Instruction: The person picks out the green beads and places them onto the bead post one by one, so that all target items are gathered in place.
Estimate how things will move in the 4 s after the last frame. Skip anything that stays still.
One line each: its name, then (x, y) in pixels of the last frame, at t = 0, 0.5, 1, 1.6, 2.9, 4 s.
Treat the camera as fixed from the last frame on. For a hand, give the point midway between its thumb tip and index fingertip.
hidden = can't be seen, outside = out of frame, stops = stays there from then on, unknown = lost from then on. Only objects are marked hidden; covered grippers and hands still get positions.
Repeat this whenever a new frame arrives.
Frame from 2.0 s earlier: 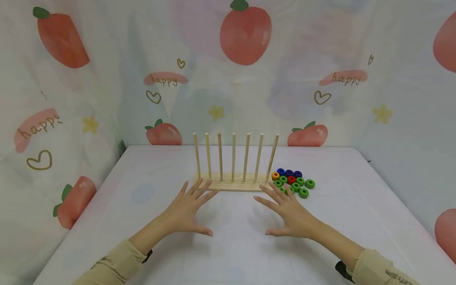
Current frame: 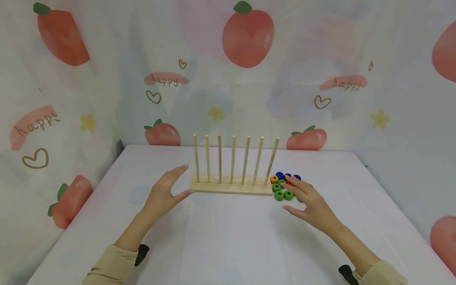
right hand: (291, 195) (302, 189) (315, 187) stops

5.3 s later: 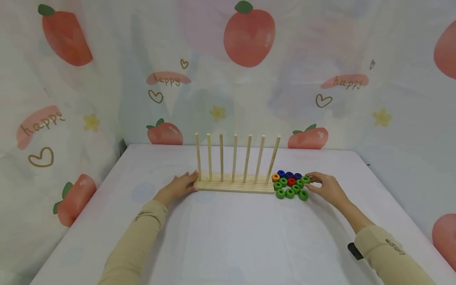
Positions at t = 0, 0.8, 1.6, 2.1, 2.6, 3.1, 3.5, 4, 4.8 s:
green wooden bead: (306, 180) (289, 178) (272, 177) (260, 176) (250, 167) (241, 155) (234, 146) (226, 137) (209, 127)
right hand: (313, 180) (297, 179) (280, 179) (269, 177) (258, 169) (249, 156) (243, 147) (234, 139) (218, 128)

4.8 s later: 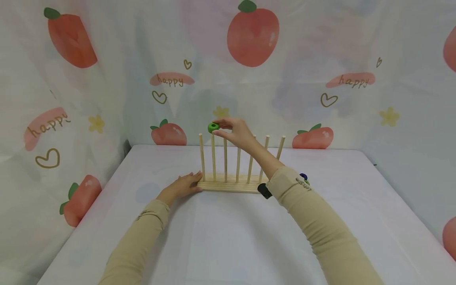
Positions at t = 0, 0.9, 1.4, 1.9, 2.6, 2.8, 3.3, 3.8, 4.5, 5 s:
green wooden bead: (213, 127) (212, 141) (215, 180) stops
right hand: (221, 128) (220, 133) (220, 133) (220, 132) (221, 133) (224, 135) (237, 138) (258, 144) (291, 154) (306, 165)

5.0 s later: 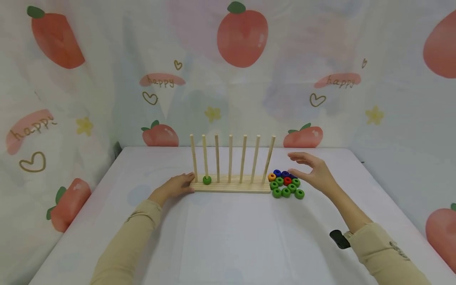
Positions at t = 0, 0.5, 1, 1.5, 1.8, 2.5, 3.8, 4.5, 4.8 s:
green wooden bead: (299, 194) (299, 194) (299, 194) (299, 194) (299, 194) (300, 193) (287, 182) (265, 179) (257, 177)
right hand: (297, 164) (307, 178) (312, 188) (308, 193) (306, 194) (307, 194) (294, 183) (273, 180) (264, 179)

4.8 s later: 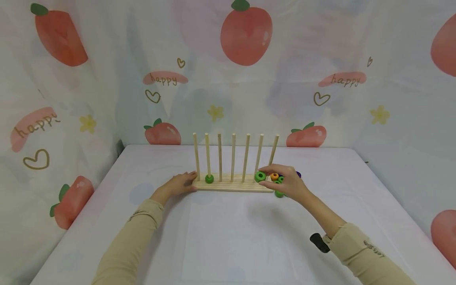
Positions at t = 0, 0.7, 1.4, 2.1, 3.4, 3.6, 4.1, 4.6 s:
green wooden bead: (260, 177) (246, 174) (229, 156) (218, 139) (207, 129) (207, 137) (209, 175) (209, 175)
right hand: (267, 178) (253, 176) (237, 157) (226, 139) (214, 130) stops

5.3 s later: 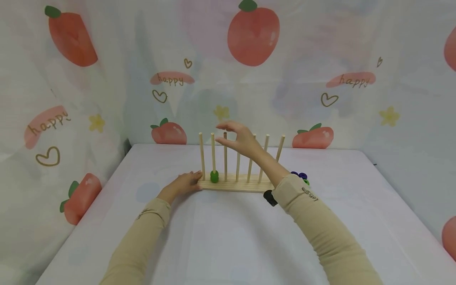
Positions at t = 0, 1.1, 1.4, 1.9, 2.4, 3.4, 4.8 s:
right hand: (225, 134) (248, 148) (258, 155) (270, 163) (284, 169) (311, 181) (313, 183)

